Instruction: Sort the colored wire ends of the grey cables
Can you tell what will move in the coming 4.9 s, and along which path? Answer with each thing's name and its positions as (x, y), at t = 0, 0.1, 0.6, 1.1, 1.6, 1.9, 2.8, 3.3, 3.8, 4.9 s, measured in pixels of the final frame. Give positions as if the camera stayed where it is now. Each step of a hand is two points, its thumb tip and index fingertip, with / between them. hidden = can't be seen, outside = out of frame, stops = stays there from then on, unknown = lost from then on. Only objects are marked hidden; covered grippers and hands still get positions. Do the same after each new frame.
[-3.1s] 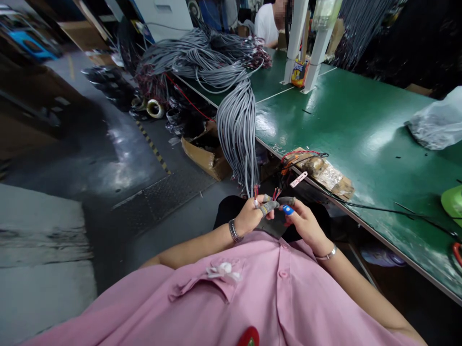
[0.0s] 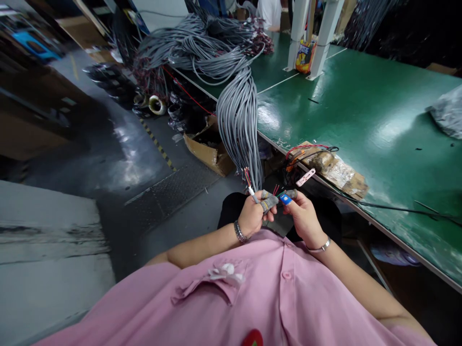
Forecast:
grey cables with colored wire ends: (268, 200) (268, 200) (269, 201) (267, 200) (268, 197) (277, 195) (289, 193) (286, 196) (286, 194) (283, 194)
left hand: (277, 198)/(273, 204) (277, 199)/(274, 204) (278, 198)/(275, 204) (275, 196)/(271, 203) (275, 193)/(270, 201) (286, 194)/(282, 198) (298, 191)/(292, 197) (299, 194)/(291, 199) (297, 192)/(291, 198) (293, 191)/(287, 197)
right hand: (283, 197)/(284, 198) (283, 197)/(283, 197) (284, 198)/(285, 200) (282, 203)/(284, 205) (289, 206)/(286, 207) (317, 180)/(300, 186) (321, 168)/(306, 175) stops

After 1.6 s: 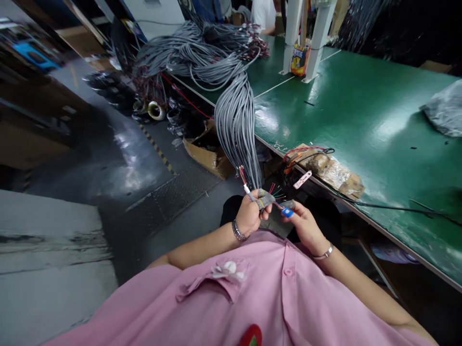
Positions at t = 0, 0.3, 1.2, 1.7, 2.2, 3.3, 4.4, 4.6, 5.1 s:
grey cables with colored wire ends: (266, 200) (275, 198) (286, 195) (284, 199) (284, 197) stops
left hand: (273, 196)/(268, 204) (283, 198)/(279, 201) (295, 194)/(290, 199) (295, 197)/(288, 202) (294, 195)/(288, 200) (289, 194)/(284, 200) (288, 195)/(283, 200) (287, 193)/(281, 199) (287, 192)/(284, 196)
right hand: (286, 209)/(284, 210) (313, 182)/(297, 189) (316, 171)/(302, 177) (316, 175)/(303, 177) (313, 174)/(304, 178) (314, 173)/(302, 180) (320, 174)/(301, 179) (315, 175)/(302, 178) (315, 173)/(304, 177)

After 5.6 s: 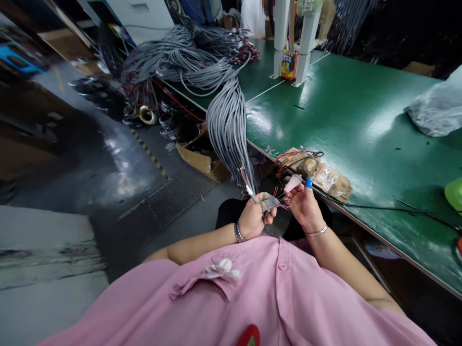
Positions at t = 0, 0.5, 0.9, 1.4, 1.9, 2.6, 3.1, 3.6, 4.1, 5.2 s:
grey cables with colored wire ends: (269, 202) (269, 207) (273, 213) (271, 213) (267, 208) (273, 202) (270, 205) (270, 200) stops
left hand: (276, 200)/(272, 204) (277, 205)/(272, 210) (284, 217)/(277, 220) (281, 211)/(275, 216) (274, 206)/(269, 212) (282, 201)/(278, 206) (279, 202)/(274, 207) (277, 199)/(273, 201) stops
right hand: (309, 180)/(294, 185) (291, 200)/(285, 202) (278, 208)/(281, 211) (285, 209)/(285, 211) (299, 191)/(290, 196) (304, 176)/(291, 183) (306, 179)/(292, 185) (302, 181)/(294, 188) (302, 180)/(291, 182) (303, 178)/(293, 182)

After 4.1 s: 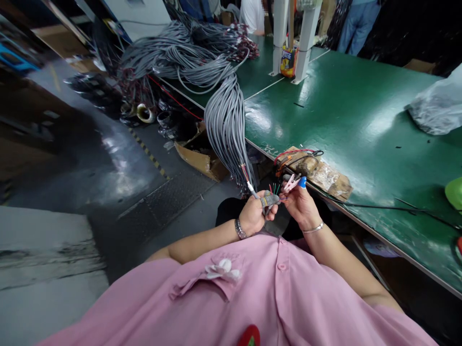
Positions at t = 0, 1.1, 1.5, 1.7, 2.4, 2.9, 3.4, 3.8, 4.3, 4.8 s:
grey cables with colored wire ends: (269, 200) (268, 199) (268, 201) (266, 202) (275, 215) (266, 206) (266, 209) (262, 205) stops
left hand: (275, 198)/(272, 201) (275, 196)/(272, 201) (275, 198)/(271, 202) (272, 198)/(267, 203) (286, 220)/(279, 223) (274, 201)/(271, 207) (277, 207)/(275, 212) (269, 201)/(269, 206) stops
right hand: (301, 179)/(290, 181) (302, 177)/(293, 181) (303, 178)/(291, 182) (304, 180)/(290, 187) (278, 207)/(280, 211) (286, 205)/(283, 204) (276, 201)/(277, 204) (278, 199)/(278, 202) stops

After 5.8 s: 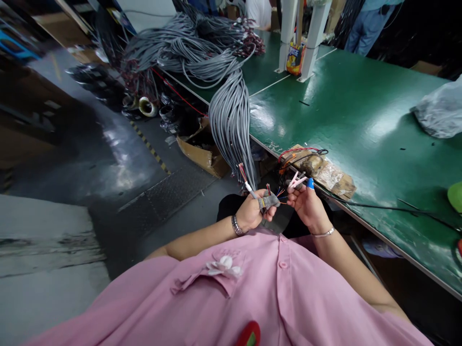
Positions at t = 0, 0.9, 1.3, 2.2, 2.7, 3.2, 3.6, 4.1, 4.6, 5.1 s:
left hand: (276, 198)/(276, 202) (286, 196)/(284, 201) (284, 195)/(283, 200) (285, 196)/(283, 200) (283, 194)/(283, 199) (286, 194)/(284, 200) (280, 194)/(280, 199) stops
right hand: (308, 181)/(292, 186) (312, 174)/(293, 181) (308, 176)/(295, 181) (311, 174)/(295, 180) (307, 179)/(295, 185) (307, 175)/(297, 181) (310, 176)/(297, 179) (307, 177)/(297, 182) (308, 176)/(299, 180) (307, 178)/(295, 183)

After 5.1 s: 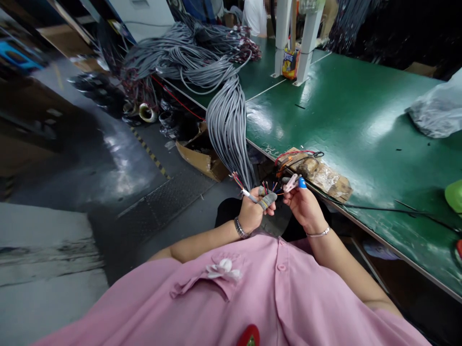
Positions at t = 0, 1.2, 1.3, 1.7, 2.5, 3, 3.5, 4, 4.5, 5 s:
grey cables with colored wire ends: (266, 199) (264, 199) (265, 198) (272, 195) (269, 202) (260, 206) (268, 230) (269, 234) (271, 232) (271, 219)
left hand: (276, 195)/(272, 199) (275, 197)/(270, 201) (276, 196)/(271, 199) (280, 194)/(275, 197) (279, 199)/(273, 203) (268, 199)/(274, 202) (272, 231)/(274, 228) (269, 239)/(268, 241) (277, 235)/(273, 238) (274, 224)/(273, 222)
right hand: (302, 181)/(290, 186) (305, 181)/(291, 187) (301, 181)/(290, 186) (301, 179)/(292, 183) (307, 182)/(294, 188) (300, 193)/(292, 196) (272, 241)/(274, 222) (274, 235)/(275, 234) (278, 227)/(276, 227) (275, 217)/(279, 217)

